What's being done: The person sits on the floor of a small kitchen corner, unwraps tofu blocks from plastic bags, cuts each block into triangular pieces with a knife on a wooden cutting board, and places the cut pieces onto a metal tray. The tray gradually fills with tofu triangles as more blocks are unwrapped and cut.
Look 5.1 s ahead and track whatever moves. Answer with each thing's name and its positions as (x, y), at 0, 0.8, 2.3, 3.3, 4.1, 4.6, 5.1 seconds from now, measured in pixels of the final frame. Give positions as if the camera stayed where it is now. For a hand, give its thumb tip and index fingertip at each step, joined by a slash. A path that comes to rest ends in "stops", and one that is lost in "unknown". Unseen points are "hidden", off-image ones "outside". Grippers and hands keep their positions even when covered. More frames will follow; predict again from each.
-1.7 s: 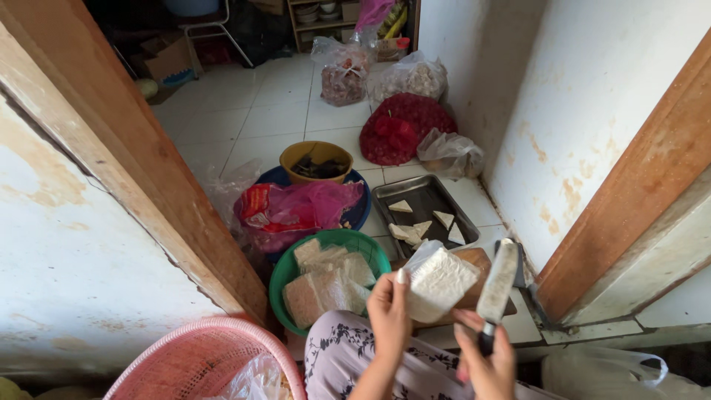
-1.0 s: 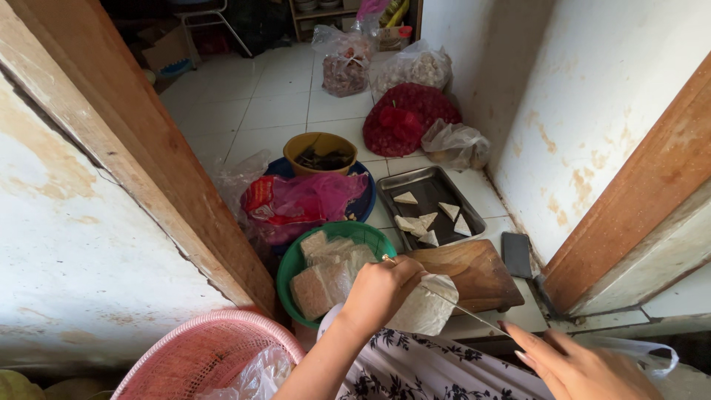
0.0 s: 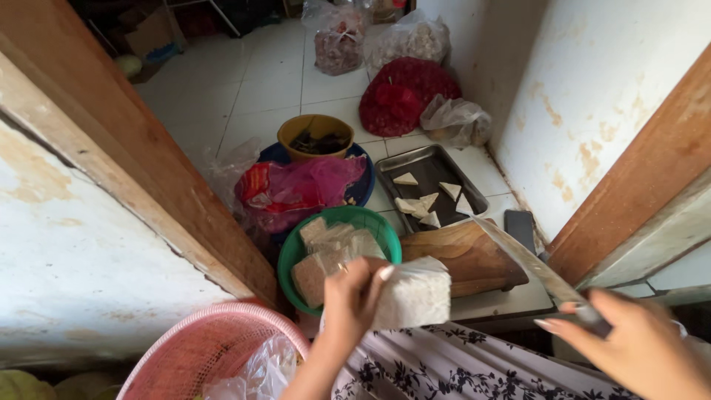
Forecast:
kitchen knife with dark handle: (541, 273) (426, 299) (582, 339) outside outside outside (606, 361)
white tofu block: (413, 296) (439, 336) (514, 343) outside outside outside (526, 390)
clear plastic wrapper: (400, 287) (443, 327) (515, 336) outside outside outside (532, 399)
left hand: (387, 273)/(383, 270) (422, 315)/(420, 315) (473, 329)/(478, 328) (507, 371)/(520, 365) (498, 368)/(511, 362) outside/(535, 349) outside/(531, 383)
right hand: (555, 326)/(570, 307) (448, 342)/(460, 328) (527, 356)/(547, 351) outside outside outside outside/(559, 373)

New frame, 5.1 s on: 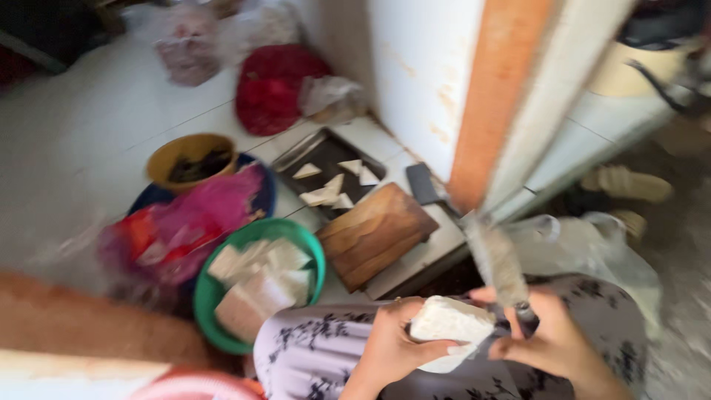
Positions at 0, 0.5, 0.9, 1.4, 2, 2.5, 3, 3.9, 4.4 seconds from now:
kitchen knife with dark handle: (503, 272) (485, 208) (452, 232) (406, 241) (401, 205) (463, 188) (396, 241) (393, 245) (406, 233)
white tofu block: (450, 331) (407, 277) (382, 272) (358, 306) (362, 261) (394, 220) (375, 244) (378, 247) (388, 257)
clear plastic wrapper: (458, 337) (372, 330) (326, 271) (190, 387) outside outside hidden hidden hidden
left hand: (459, 348)/(452, 322) (293, 323)/(322, 309) (331, 314)/(344, 335) outside (232, 369)/(173, 350) (395, 214)/(383, 207) (366, 239)/(345, 224) (369, 250)/(361, 223) (384, 271)/(395, 233)
right hand: (485, 351)/(474, 299) (440, 265)/(438, 252) (413, 264)/(414, 263) (381, 293)/(383, 285) (376, 251)/(384, 246) (445, 213)/(457, 206) (402, 261)/(408, 253) (402, 264)/(408, 263) (411, 249)/(416, 252)

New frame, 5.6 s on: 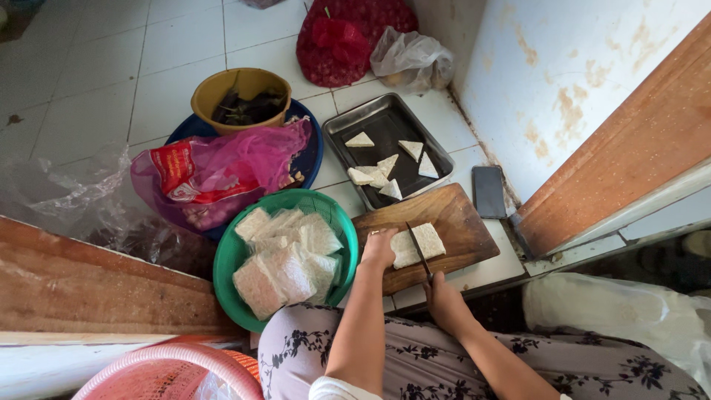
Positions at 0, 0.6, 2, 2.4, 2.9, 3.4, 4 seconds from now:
kitchen knife with dark handle: (420, 253) (419, 255) (411, 258) (409, 257) (453, 225) (453, 211) (444, 237)
white tofu block: (417, 246) (417, 246) (421, 243) (420, 243) (421, 240) (429, 237) (429, 243)
left hand: (389, 246)/(401, 221) (404, 275)/(395, 234) (395, 258)/(400, 243) (399, 259)/(398, 228) (419, 274)/(415, 223) (403, 212)/(393, 163) (421, 240)/(422, 216)
right hand: (426, 283)/(435, 285) (424, 281)/(435, 279) (416, 284)/(428, 285) (413, 281)/(424, 282) (455, 249)/(459, 259) (455, 240)/(459, 252) (443, 263)/(456, 268)

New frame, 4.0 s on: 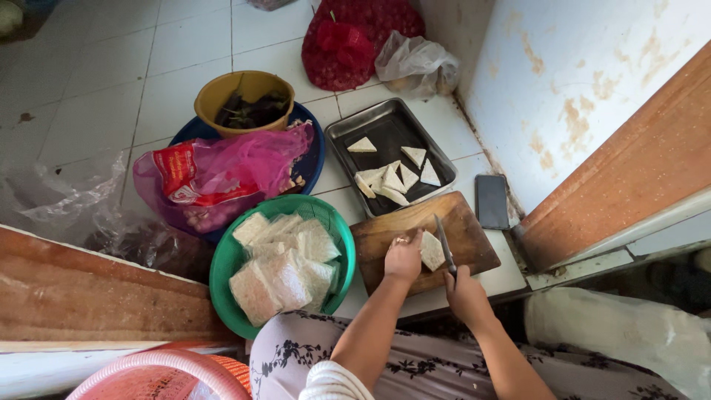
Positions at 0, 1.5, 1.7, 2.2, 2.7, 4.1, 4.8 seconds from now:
kitchen knife with dark handle: (446, 246) (459, 235) (477, 228) (447, 232) (462, 225) (442, 224) (443, 219)
white tofu block: (430, 251) (437, 248) (439, 247) (428, 248) (429, 226) hidden hidden
white tofu block: hidden hidden hidden hidden hidden (315, 242) (311, 223)
clear plastic wrapper: hidden hidden hidden hidden hidden (312, 240) (307, 221)
left hand: (423, 248)/(423, 223) (436, 254)/(429, 220) (453, 265)/(453, 226) (442, 259)/(442, 232) (430, 235)/(437, 214) (312, 237)/(304, 229) (304, 207)/(297, 205)
right hand: (445, 272)/(457, 278) (460, 260)/(465, 270) (474, 254)/(480, 262) (450, 259)/(458, 266) (461, 253)/(469, 260) (446, 251)/(452, 257) (450, 252)/(457, 255)

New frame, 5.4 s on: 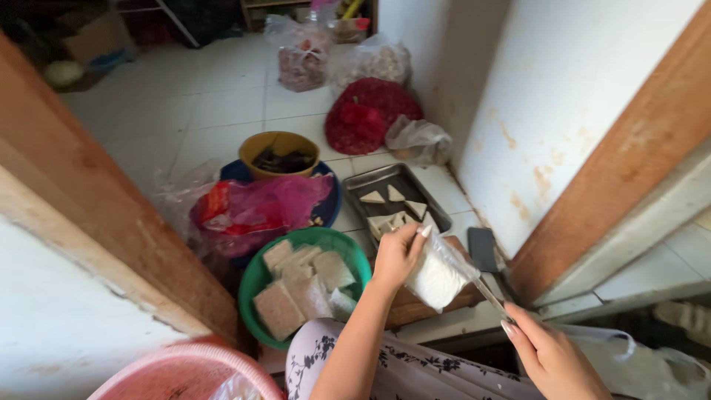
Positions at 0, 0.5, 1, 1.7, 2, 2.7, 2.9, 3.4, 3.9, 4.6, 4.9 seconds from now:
kitchen knife with dark handle: (478, 283) (477, 300) (472, 308) (497, 318) (504, 255) (481, 268) (480, 282) (550, 292) (559, 286) (522, 293) (559, 299)
white tofu block: (437, 278) (434, 296) (430, 299) (401, 262) (442, 281) (463, 326) (452, 332) (481, 293) (482, 340) (483, 311) (501, 329)
clear plastic wrapper: (441, 267) (440, 289) (436, 293) (404, 252) (444, 272) (465, 324) (454, 328) (466, 283) (479, 346) (482, 314) (498, 320)
left hand: (428, 232)/(422, 234) (438, 259)/(437, 253) (440, 269)/(438, 264) (375, 223)/(376, 230) (411, 242)/(415, 250) (479, 311)/(486, 304) (471, 308)/(470, 305) (428, 255)/(436, 259) (485, 344)/(499, 293) (496, 329)/(482, 279) (502, 359)/(502, 282)
right hand: (510, 329)/(508, 305) (508, 339)/(505, 317) (497, 344)/(511, 341) (513, 346)/(535, 348) (483, 296)/(499, 304) (488, 312)/(497, 319) (485, 322)/(497, 329) (527, 330)/(533, 339) (517, 324)/(528, 337) (486, 331)/(500, 310) (513, 329)/(511, 334)

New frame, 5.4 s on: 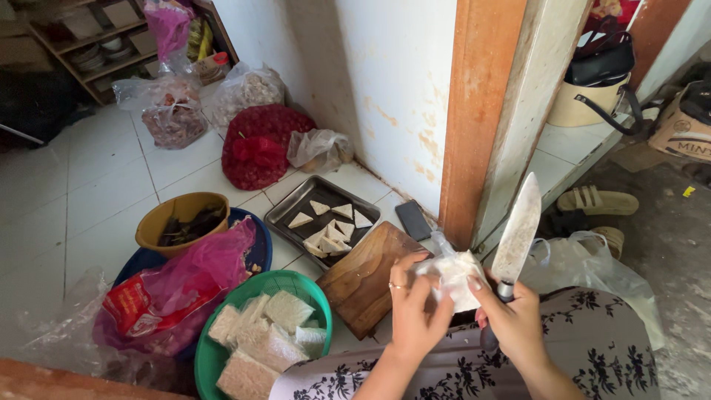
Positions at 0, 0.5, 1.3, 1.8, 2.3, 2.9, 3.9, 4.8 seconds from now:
kitchen knife with dark handle: (514, 244) (553, 253) (424, 302) (436, 222) (391, 282) (389, 294) (399, 292) (380, 301)
white tofu block: (457, 282) (457, 270) (376, 287) (382, 250) (377, 286) (380, 288) stops
clear plastic wrapper: (450, 273) (381, 254) outside outside hidden hidden hidden hidden
left hand: (448, 293)/(435, 286) (356, 267)/(358, 275) outside (369, 259)/(353, 248) (373, 292)/(347, 276) (382, 320)/(357, 286) (388, 308)/(352, 289) (367, 307)/(362, 281)
right hand: (475, 281)/(475, 272) (499, 274)/(489, 276) (399, 270)/(400, 283) (422, 250)/(431, 243) (404, 303)/(409, 300) (406, 311)/(413, 306) (404, 305)/(414, 303) (393, 321)/(403, 318)

